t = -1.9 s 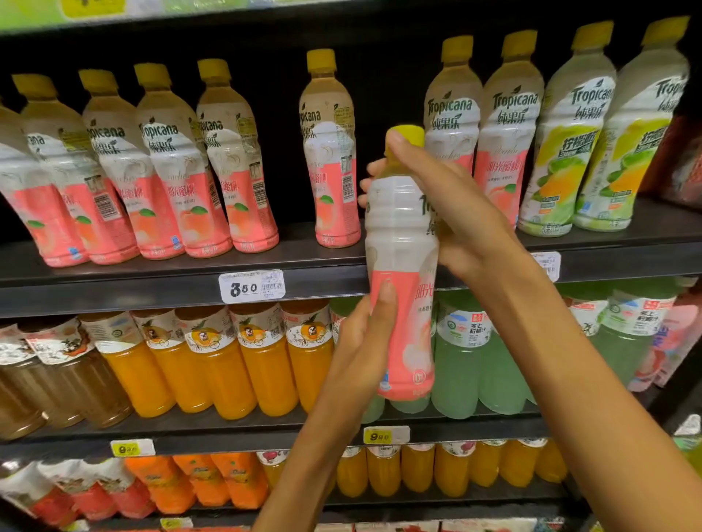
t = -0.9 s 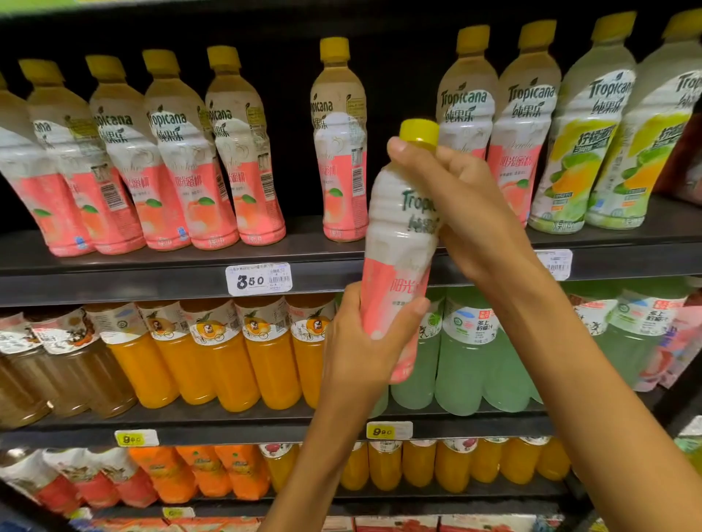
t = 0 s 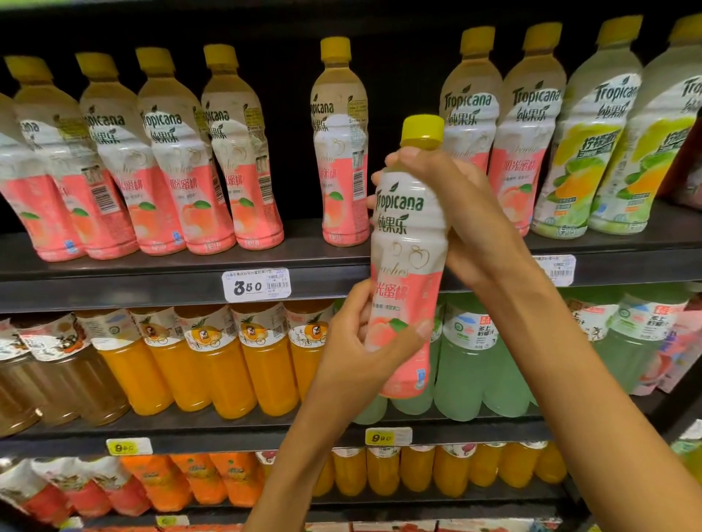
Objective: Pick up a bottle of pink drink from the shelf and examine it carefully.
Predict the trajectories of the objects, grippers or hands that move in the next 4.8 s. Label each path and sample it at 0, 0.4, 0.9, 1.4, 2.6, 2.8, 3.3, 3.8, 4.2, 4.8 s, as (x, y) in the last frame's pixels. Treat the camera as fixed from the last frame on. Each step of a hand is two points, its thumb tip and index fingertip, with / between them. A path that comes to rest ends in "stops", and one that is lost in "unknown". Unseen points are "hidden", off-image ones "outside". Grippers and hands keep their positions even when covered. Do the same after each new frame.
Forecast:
pink Tropicana peach drink bottle: (408, 259) (403, 252) (415, 257) (419, 264) (415, 253) (413, 247) (411, 263) (422, 265) (418, 272) (417, 259)
left hand: (441, 325)/(414, 287) (420, 311)/(418, 301) (427, 331)/(437, 311) (395, 298)/(429, 289) (442, 336)/(424, 295) (437, 336)/(411, 293) (415, 336)/(401, 286) (421, 336)/(407, 300) (384, 299)/(435, 317) (413, 300)/(445, 310)
right hand: (395, 160)/(385, 168) (414, 140)/(386, 153) (414, 148)/(385, 141) (412, 153)/(392, 171) (408, 150)/(391, 161) (403, 183)/(403, 151) (402, 244)/(405, 182) (420, 162)/(402, 173) (443, 134)/(377, 165) (427, 135)/(390, 156)

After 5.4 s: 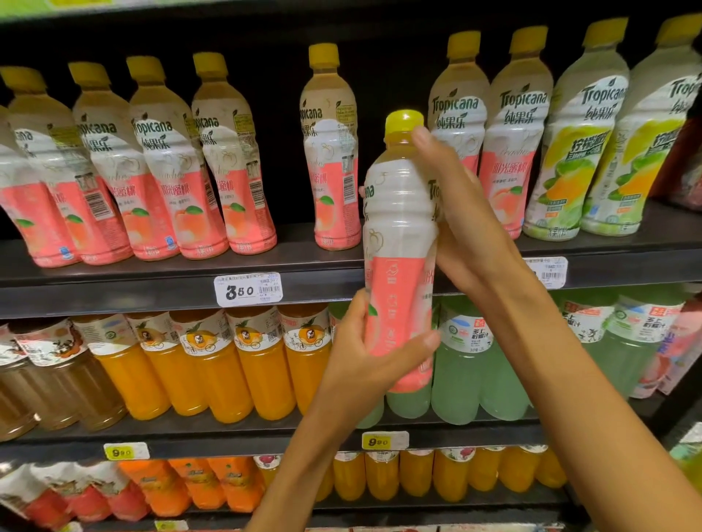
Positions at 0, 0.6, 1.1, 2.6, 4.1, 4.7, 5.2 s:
pink Tropicana peach drink bottle: (400, 252) (407, 224) (395, 185) (387, 150) stops
pink Tropicana peach drink bottle: (457, 127) (457, 127) (457, 127) (457, 127) (449, 132) (440, 193) (426, 262)
left hand: (443, 347)/(414, 298) (440, 312)/(408, 266) (424, 263)/(411, 231) (395, 223)/(363, 191) (452, 209)/(423, 166) (428, 245)/(446, 243) (407, 287)/(434, 313)
right hand: (406, 139)/(384, 157) (395, 112)/(392, 129) (388, 94)/(387, 64) (390, 121)/(410, 74) (410, 117)/(438, 59) (503, 68)/(428, 98) (463, 140)/(416, 162)

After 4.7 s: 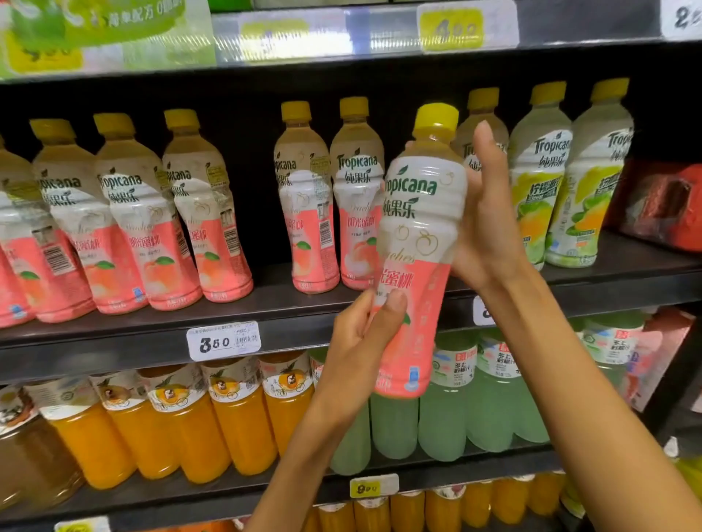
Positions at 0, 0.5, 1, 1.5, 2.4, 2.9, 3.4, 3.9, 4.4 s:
pink Tropicana peach drink bottle: (417, 252) (410, 315) (507, 346) (581, 339) (568, 330) (564, 314) (539, 330) (535, 306) (524, 324)
left hand: (408, 297)/(424, 289) (390, 337)/(417, 358) (452, 354)/(499, 379) (519, 344)/(560, 351) (524, 329)/(594, 360) (553, 333)/(576, 323) (570, 348)/(542, 333) (535, 384)/(508, 336) (508, 387)/(472, 339)
right hand: (465, 129)/(398, 155) (434, 195)/(390, 212) (525, 187)/(472, 239) (565, 197)/(524, 227) (512, 193)/(496, 225) (478, 206)/(449, 234) (460, 229)/(442, 247) (515, 202)/(485, 204) (510, 311)/(506, 274)

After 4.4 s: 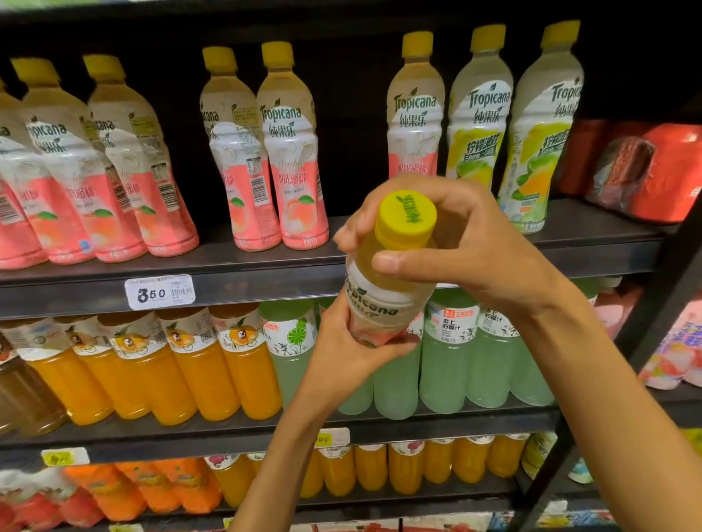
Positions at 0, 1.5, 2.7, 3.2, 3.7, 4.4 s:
pink Tropicana peach drink bottle: (389, 276) (409, 289) (414, 294) (412, 289) (411, 284) (419, 269)
left hand: (414, 345)/(392, 300) (371, 316)/(418, 314) (381, 301)/(449, 325) unknown
right hand: (362, 261)/(355, 223) (406, 124)/(381, 164) (398, 141)/(379, 174) unknown

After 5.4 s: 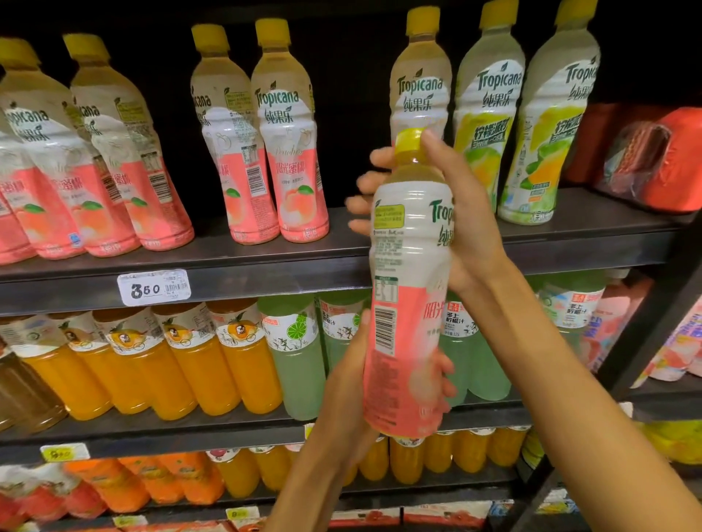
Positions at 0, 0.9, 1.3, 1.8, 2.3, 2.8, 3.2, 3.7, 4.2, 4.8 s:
pink Tropicana peach drink bottle: (408, 285) (397, 278) (392, 288) (394, 262) (390, 290) (382, 275) (387, 288) (406, 311) (400, 307) (396, 274)
left hand: (372, 310)/(442, 327) (389, 310)/(424, 314) (365, 305)/(445, 325) (424, 345)/(405, 302) (384, 348)/(418, 334) (413, 345)/(396, 303) (407, 337)/(372, 287) (408, 347)/(429, 340) (366, 302)/(442, 336) (411, 320)/(419, 307)
right hand: (409, 138)/(367, 165) (382, 143)/(362, 176) (366, 158)/(348, 180) (382, 174)/(363, 157) (380, 154)/(333, 170) (372, 172)/(350, 161) (368, 287)/(350, 248) (390, 192)/(372, 195) (428, 171)/(375, 184) (403, 150)/(373, 165)

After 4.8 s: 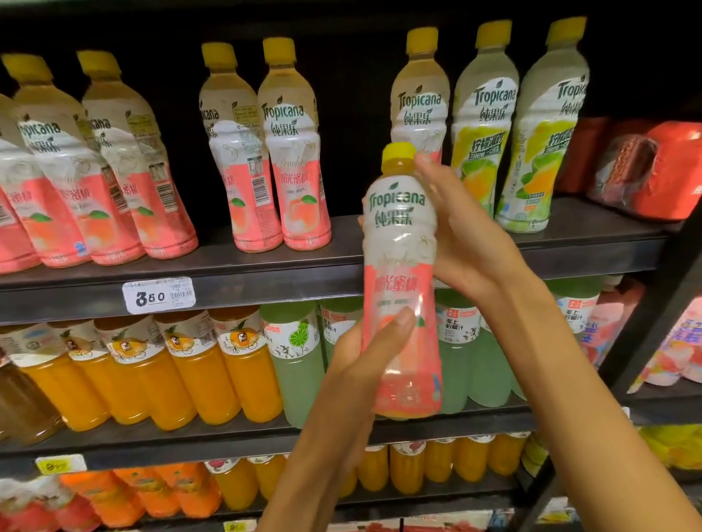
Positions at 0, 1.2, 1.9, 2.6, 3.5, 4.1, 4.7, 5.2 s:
pink Tropicana peach drink bottle: (400, 281) (364, 151) (362, 146) stops
pink Tropicana peach drink bottle: (419, 127) (419, 127) (419, 127) (419, 127) (432, 179) (409, 267) (444, 284) (509, 296)
left hand: (415, 325)/(422, 312) (383, 211)/(350, 182) (373, 217)/(336, 177) (382, 209)/(352, 164) (463, 257)/(431, 195) (401, 299)/(421, 310) (427, 297)/(459, 315) (479, 298)/(542, 342)
right hand: (405, 163)/(375, 176) (354, 83)/(367, 68) (358, 125)/(387, 86) (403, 89)/(442, 102) (427, 86)/(422, 87) (420, 134)/(395, 164) (469, 131)/(431, 183) (515, 142)/(476, 186)

